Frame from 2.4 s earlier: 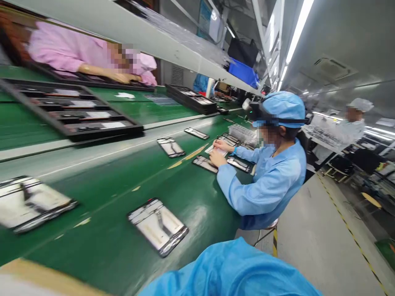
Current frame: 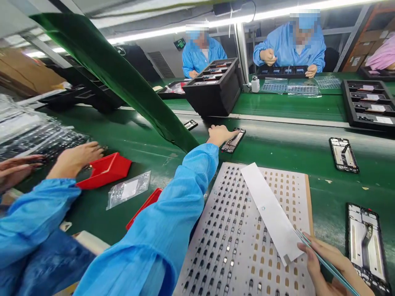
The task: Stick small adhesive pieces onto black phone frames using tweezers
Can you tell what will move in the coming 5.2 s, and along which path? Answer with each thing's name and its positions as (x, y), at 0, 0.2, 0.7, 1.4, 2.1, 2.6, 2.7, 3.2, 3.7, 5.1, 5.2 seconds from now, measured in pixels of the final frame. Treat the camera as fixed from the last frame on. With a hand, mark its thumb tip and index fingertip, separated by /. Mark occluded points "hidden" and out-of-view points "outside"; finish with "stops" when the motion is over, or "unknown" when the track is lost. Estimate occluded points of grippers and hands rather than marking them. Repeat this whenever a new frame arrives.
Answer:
teal tweezers: (327, 265) (338, 267) (313, 247) (295, 245) (277, 265) (267, 249) (261, 222) (258, 206) (262, 207) (321, 251) (322, 250)
black phone frame: (233, 140) (217, 146) stops
black phone frame: hidden (218, 134) (244, 247) (239, 245) (236, 248) (236, 248) (236, 248) (236, 248) (239, 248) (238, 241) (238, 241)
left hand: (235, 132)/(227, 129) (244, 145)/(232, 136) (234, 245)/(264, 245) (220, 236)/(228, 216) (237, 254)/(241, 262) (202, 253)/(204, 260) (167, 242)/(164, 244) (184, 229)/(192, 231) (233, 224)/(240, 213) (275, 279)/(289, 261) (276, 279)/(290, 261)
right hand: (308, 252)/(306, 241) (311, 249)/(310, 243) (294, 240)/(297, 240) (275, 243)/(280, 245) (258, 263)/(264, 268) (247, 240)/(247, 240) (243, 224)/(245, 225) (242, 209)/(247, 210) (245, 210)/(250, 210) (299, 253)/(302, 253) (301, 255)/(303, 253)

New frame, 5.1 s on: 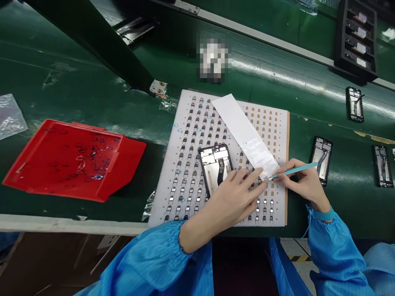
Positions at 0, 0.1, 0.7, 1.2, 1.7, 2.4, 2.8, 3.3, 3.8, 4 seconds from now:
teal tweezers: (295, 170) (296, 170) (297, 174) (299, 170) (241, 139) (242, 140) (242, 145) (240, 148) (240, 147) (250, 150)
black phone frame: (217, 174) (217, 174) (217, 174) (217, 174) (222, 180) (223, 181) (222, 181) (221, 181) (222, 182) (215, 180)
left hand: (254, 195)/(266, 182) (255, 195)/(267, 182) (257, 197)/(267, 184) (256, 193)/(254, 188) (203, 152)/(211, 146) (202, 155)/(216, 146) (202, 155)/(216, 146) (202, 155)/(216, 146) (204, 154)/(217, 147) (207, 156)/(204, 137)
right hand: (278, 175)/(278, 175) (278, 175)/(279, 175) (280, 177)/(280, 176) (277, 171)/(281, 168) (220, 142)/(227, 143) (221, 144)/(227, 144) (224, 149)/(224, 149) (223, 149)/(221, 152) (223, 150)/(222, 153) (233, 149)/(233, 152)

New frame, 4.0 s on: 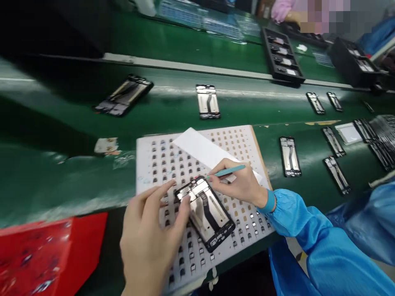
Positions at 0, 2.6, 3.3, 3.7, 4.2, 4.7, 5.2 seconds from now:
teal tweezers: (227, 172) (279, 161) (267, 182) (264, 179) (265, 178) (254, 192) (223, 175)
black phone frame: (204, 213) (131, 103) stops
black phone frame: (123, 96) hidden (206, 207) stops
right hand: (211, 177)/(212, 180) (263, 161)/(263, 160) (250, 188)/(251, 188) (249, 185)/(251, 185) (250, 182)/(253, 184) (237, 201)/(238, 201) (205, 181)/(210, 180)

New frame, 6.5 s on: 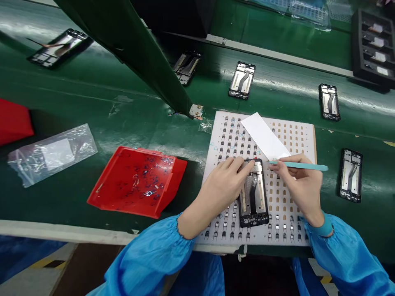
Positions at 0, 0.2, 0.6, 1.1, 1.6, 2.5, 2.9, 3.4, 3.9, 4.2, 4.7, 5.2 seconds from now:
teal tweezers: (299, 165) (333, 175) (330, 186) (331, 184) (285, 158) (281, 159) (282, 162) (281, 165) (279, 164) (280, 168) (277, 170) (276, 171)
black phone frame: (252, 192) (250, 192) (249, 188) (249, 188) (251, 193) (252, 193) (252, 194) (252, 194) (252, 193) (252, 193) (253, 193) (221, 77)
left hand: (239, 171)/(252, 161) (244, 175)/(256, 164) (287, 212)/(300, 199) (285, 211)/(298, 198) (237, 171)/(247, 162) (239, 170)/(251, 159) (239, 169)/(250, 159) (240, 169)/(251, 159) (240, 168)/(251, 159) (241, 168)/(252, 159) (240, 169)/(252, 159) (213, 173)/(233, 167)
right hand: (277, 164)/(280, 162) (312, 179)/(313, 175) (312, 190)/(311, 188) (314, 191)/(311, 188) (269, 162)/(271, 162) (262, 160)/(265, 162) (263, 163)/(263, 164) (263, 166)/(263, 165) (262, 166)/(261, 166) (262, 167)/(260, 166) (262, 167)/(258, 166) (262, 168)/(256, 168)

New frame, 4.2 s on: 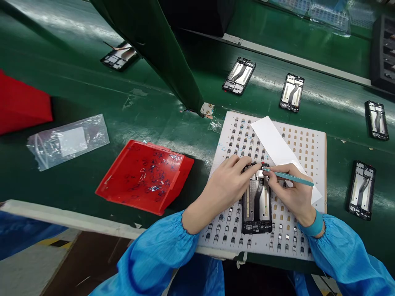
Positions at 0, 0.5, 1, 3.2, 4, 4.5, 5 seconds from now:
teal tweezers: (289, 177) (287, 179) (285, 179) (360, 192) (318, 183) (329, 193) (320, 209)
black phone frame: (257, 198) (257, 199) (241, 82) stops
black phone frame: (239, 76) (239, 76) (239, 76) (291, 77) (254, 195) (255, 199) (255, 199)
left hand: (248, 173)/(260, 164) (247, 173)/(260, 164) (220, 176)/(241, 171) (287, 98)/(278, 69) (269, 218)/(283, 198) (274, 198)/(286, 191) (262, 199)/(267, 205)
right hand: (270, 173)/(269, 172) (271, 174)/(267, 173) (270, 175)/(264, 175) (333, 181)/(336, 178) (298, 184)/(301, 185) (307, 191)/(308, 192) (291, 206)/(293, 207)

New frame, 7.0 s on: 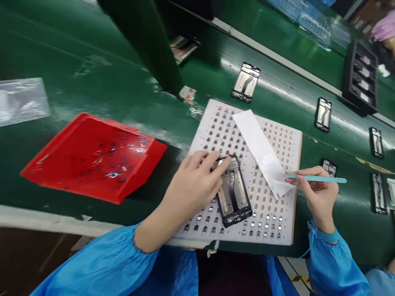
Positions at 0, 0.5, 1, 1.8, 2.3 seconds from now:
teal tweezers: (316, 178) (305, 191) (310, 191) (257, 152) (256, 152)
left hand: (219, 173)/(233, 160) (270, 213)/(280, 200) (269, 212)/(279, 200) (215, 167)/(225, 158) (216, 167)/(226, 157)
right hand: (295, 176)/(297, 175) (291, 194)/(290, 193) (293, 194)/(292, 193) (238, 156)/(241, 155) (237, 156)/(240, 156)

